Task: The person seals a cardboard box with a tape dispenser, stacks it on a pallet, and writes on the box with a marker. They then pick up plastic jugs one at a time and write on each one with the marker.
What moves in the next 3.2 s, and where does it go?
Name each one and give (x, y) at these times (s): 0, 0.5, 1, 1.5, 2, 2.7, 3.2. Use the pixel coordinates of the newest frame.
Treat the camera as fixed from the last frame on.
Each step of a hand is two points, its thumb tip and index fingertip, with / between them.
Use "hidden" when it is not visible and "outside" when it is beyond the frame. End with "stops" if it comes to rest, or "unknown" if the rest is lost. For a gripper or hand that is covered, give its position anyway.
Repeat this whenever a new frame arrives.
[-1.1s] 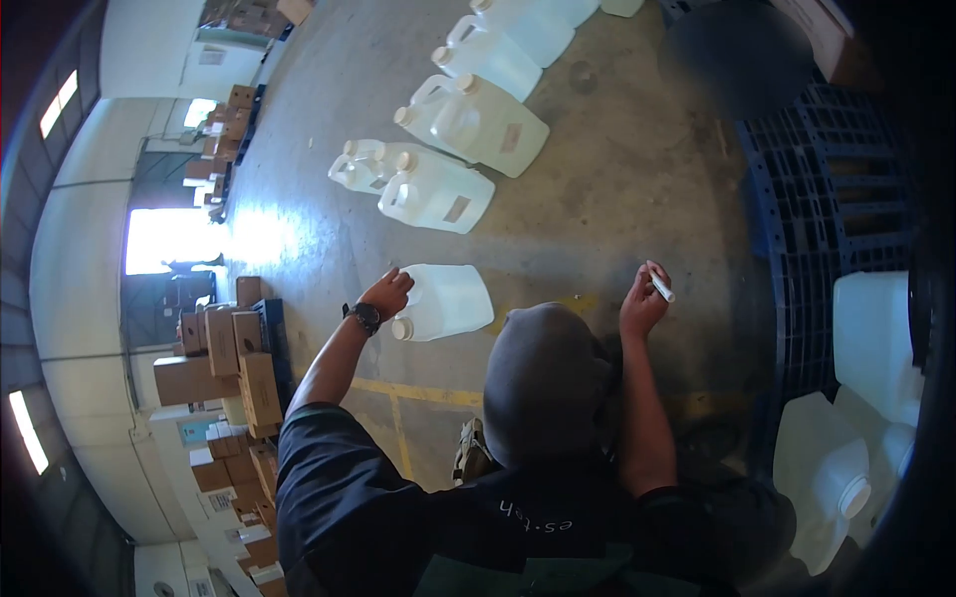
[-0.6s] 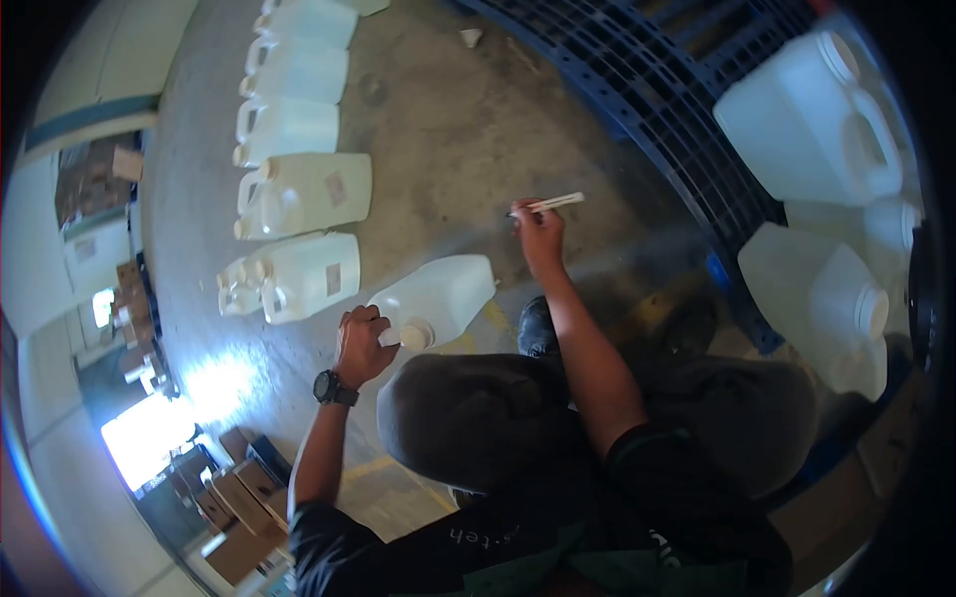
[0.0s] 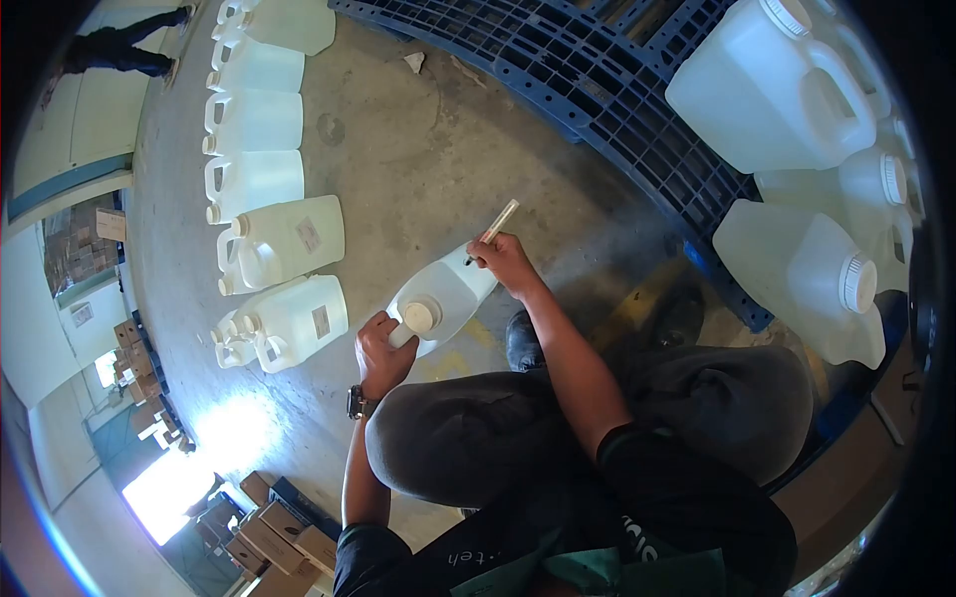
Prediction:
white marker: (496, 227) (503, 230) (504, 224) (648, 295) (602, 292) (463, 284) (280, 150)
translucent plastic jug: (442, 297) (445, 294) (444, 294) (460, 291) (718, 151) (707, 144) (707, 144)
left hand: (411, 336)/(404, 332) (411, 334)/(405, 329) (412, 337)/(405, 331) (457, 326)/(448, 323) (828, 136)/(828, 161) (247, 257)/(233, 253) (258, 226)/(252, 250)
right hand: (470, 247)/(472, 253) (479, 248)/(480, 255) (478, 240)/(478, 245) (614, 286)/(610, 289) (666, 480)/(664, 475) (422, 280)/(430, 307) (269, 169)/(276, 176)

